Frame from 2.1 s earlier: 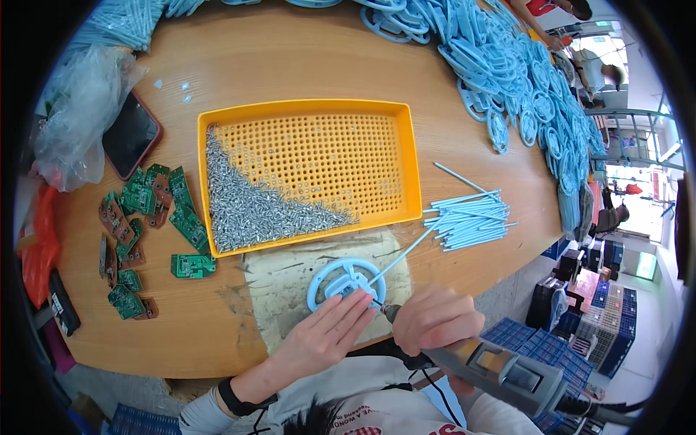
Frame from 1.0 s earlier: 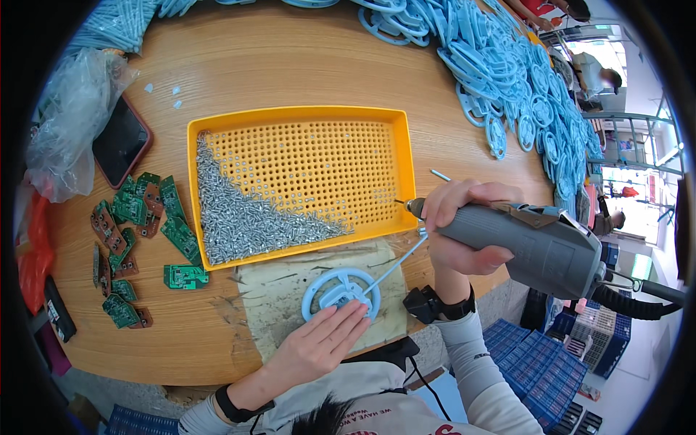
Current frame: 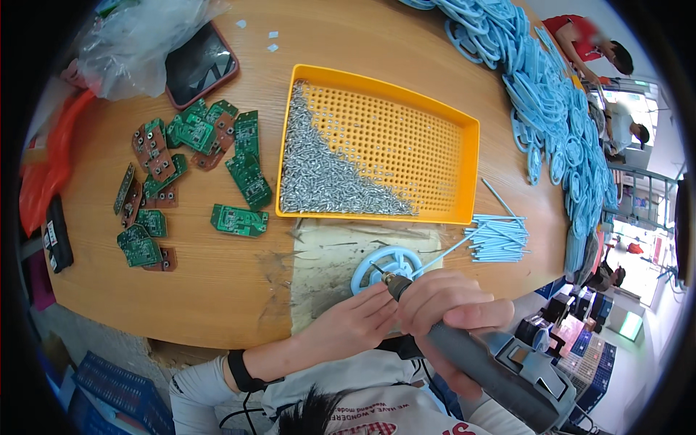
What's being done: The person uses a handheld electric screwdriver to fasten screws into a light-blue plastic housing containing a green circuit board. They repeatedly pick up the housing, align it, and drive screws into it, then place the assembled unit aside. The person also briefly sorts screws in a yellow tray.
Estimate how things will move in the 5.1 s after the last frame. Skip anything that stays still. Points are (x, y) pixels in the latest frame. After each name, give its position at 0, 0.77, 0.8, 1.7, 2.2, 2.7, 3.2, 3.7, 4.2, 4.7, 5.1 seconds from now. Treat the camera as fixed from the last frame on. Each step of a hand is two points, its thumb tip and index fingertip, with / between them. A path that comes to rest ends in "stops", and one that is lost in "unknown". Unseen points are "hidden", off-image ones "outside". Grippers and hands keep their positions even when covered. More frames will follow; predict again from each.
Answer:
grey electric screwdriver: (487, 359) (459, 366) (459, 367) (562, 254) (551, 243) (574, 294) (474, 406) (448, 400) (471, 396) (568, 267) (554, 245)
left hand: (378, 328)/(390, 310) (383, 330)/(393, 317) (382, 330)/(392, 316) (380, 318)/(401, 302) (379, 318)/(399, 303) (387, 332)/(401, 301) (389, 329)/(415, 297) (389, 325)/(411, 302) (399, 337)/(415, 317) (383, 331)/(401, 301) (383, 329)/(398, 303)
right hand: (461, 409)/(460, 315) (411, 407)/(410, 316) (412, 404)/(409, 313) (561, 291)/(547, 205) (544, 265)/(525, 192) (577, 337)/(586, 244) outside/(437, 376) (418, 426)/(414, 365) (420, 385)/(404, 360) (566, 313)/(554, 222) (553, 271)/(528, 195)

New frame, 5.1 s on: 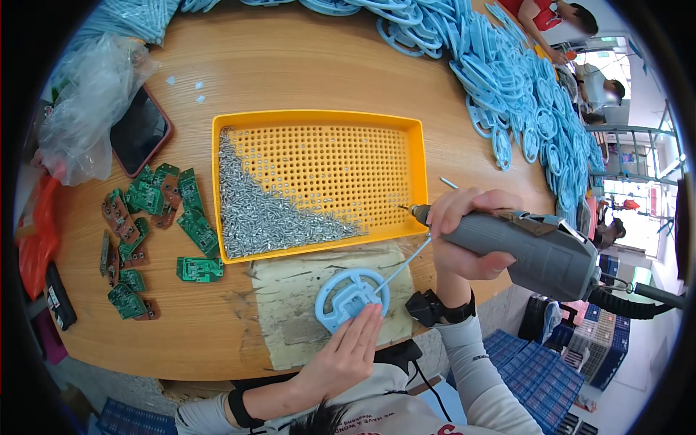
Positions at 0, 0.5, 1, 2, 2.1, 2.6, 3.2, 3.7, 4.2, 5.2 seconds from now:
grey electric screwdriver: (515, 246) (544, 285) (467, 411) (485, 418) (488, 418) (467, 410) (447, 417) (435, 415) (441, 407) (521, 233)
left hand: (361, 346)/(371, 319) (356, 335)/(377, 314) (358, 338)/(382, 314) (369, 356)/(370, 349) (368, 359)/(371, 352) (358, 342)/(377, 316) (354, 333)/(377, 315) (355, 335)/(375, 315) (358, 336)/(380, 316) (356, 335)/(372, 307)
right hand: (515, 276)/(480, 194) (555, 325)/(529, 234) outside/(430, 389) outside/(462, 408) outside/(464, 408) outside/(429, 390) outside/(413, 392) outside/(404, 390) (410, 417)/(397, 388) (509, 250)/(478, 174)

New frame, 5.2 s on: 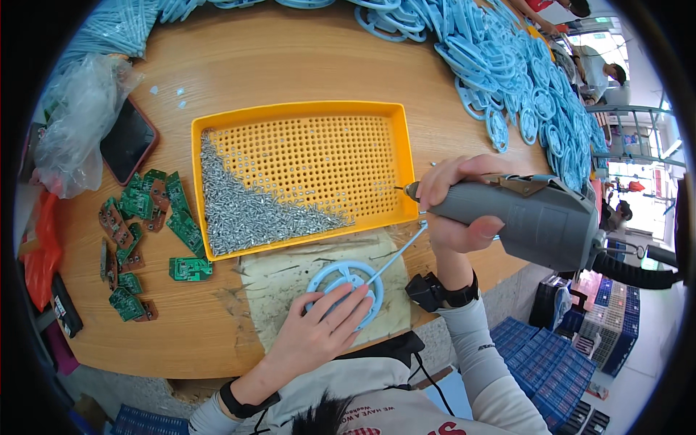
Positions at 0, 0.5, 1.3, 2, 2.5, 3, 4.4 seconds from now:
grey electric screwdriver: (513, 215) (526, 230) (451, 366) (386, 391) (450, 320) (424, 271) (323, 213)
light-blue round housing with antenna: (345, 294) (334, 293) (315, 298) (317, 297) (321, 292) (222, 421) hidden
stack of light-blue housing shells: hidden hidden hidden hidden hidden outside (233, 50)
left hand: (351, 329)/(366, 300) (366, 318)/(363, 268) (353, 317)/(354, 281) (355, 318)/(353, 283) (359, 316)/(356, 284) outside/(231, 403) (281, 41)/(273, 15)
right hand: (499, 234)/(463, 154) (525, 264)/(489, 164) (429, 414)/(383, 332) (377, 421)/(355, 340) (407, 379)/(364, 300) (387, 324)/(380, 250) (434, 201)/(437, 186)

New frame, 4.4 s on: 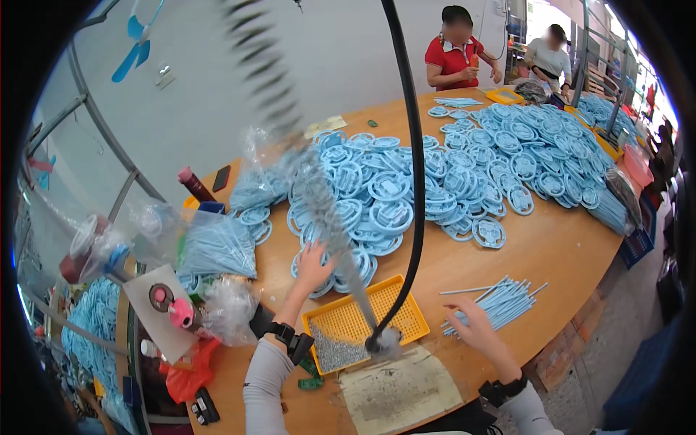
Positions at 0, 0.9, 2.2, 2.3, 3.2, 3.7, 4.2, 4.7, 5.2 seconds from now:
grey electric screwdriver: (383, 344) (427, 342) (441, 331) (447, 326) (452, 325) (439, 358) (403, 355) stops
yellow tray of screws: (362, 326) (361, 328) outside outside outside (338, 425) outside outside outside
left hand: (337, 256)/(326, 240) (309, 332)/(304, 333) outside outside outside (292, 432)/outside outside outside outside
right hand: (448, 315)/(448, 305) (442, 321)/(413, 333) (439, 314)/(426, 316) (447, 308)/(435, 306) (456, 307)/(443, 302) (446, 328)/(433, 330) (487, 322)/(470, 296) outside outside

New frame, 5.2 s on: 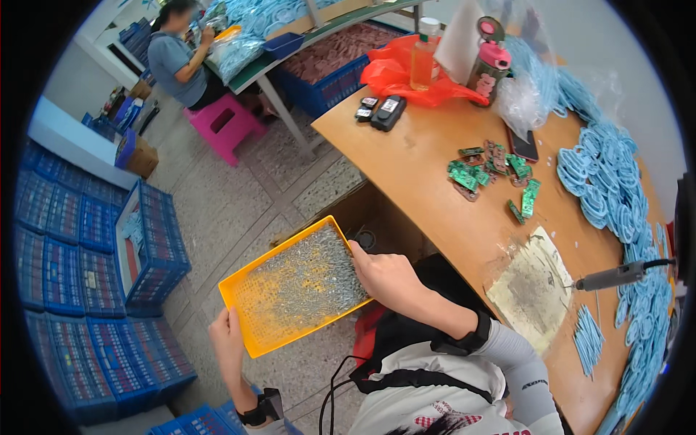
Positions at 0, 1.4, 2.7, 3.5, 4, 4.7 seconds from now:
yellow tray of screws: (297, 287) (332, 281) (321, 279) (283, 292) (311, 275) (283, 274)
left hand: (234, 306)/(238, 313) (262, 299)/(264, 307) (253, 298)/(256, 307) (228, 313)/(233, 323) (251, 301)/(256, 310) (230, 302)/(231, 300)
right hand: (369, 265)/(362, 247) (396, 265)/(395, 247) (382, 264)/(378, 243) (340, 277)/(333, 255) (372, 263)/(364, 233) (345, 252)/(341, 229)

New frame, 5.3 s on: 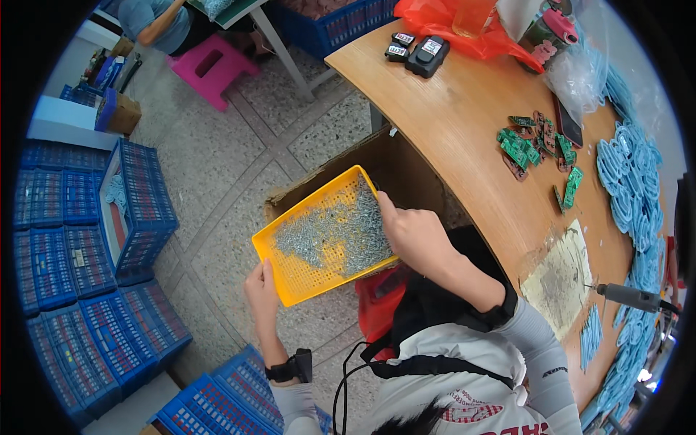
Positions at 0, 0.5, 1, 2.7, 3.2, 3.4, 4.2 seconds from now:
yellow tray of screws: (326, 236) (319, 250) (284, 270) (311, 248) (315, 263) (320, 263) (332, 271)
left hand: (267, 261)/(273, 268) (274, 269)/(282, 277) (228, 293)/(235, 301) (224, 274)/(226, 289) (246, 285)/(244, 301) (257, 286)/(258, 298) (257, 299)/(255, 313)
right hand: (391, 225)/(385, 197) (371, 253)/(357, 216) (347, 250)/(338, 219) (389, 234)/(385, 203) (387, 244)/(384, 225) (395, 239)/(393, 223) (402, 251)/(400, 233)

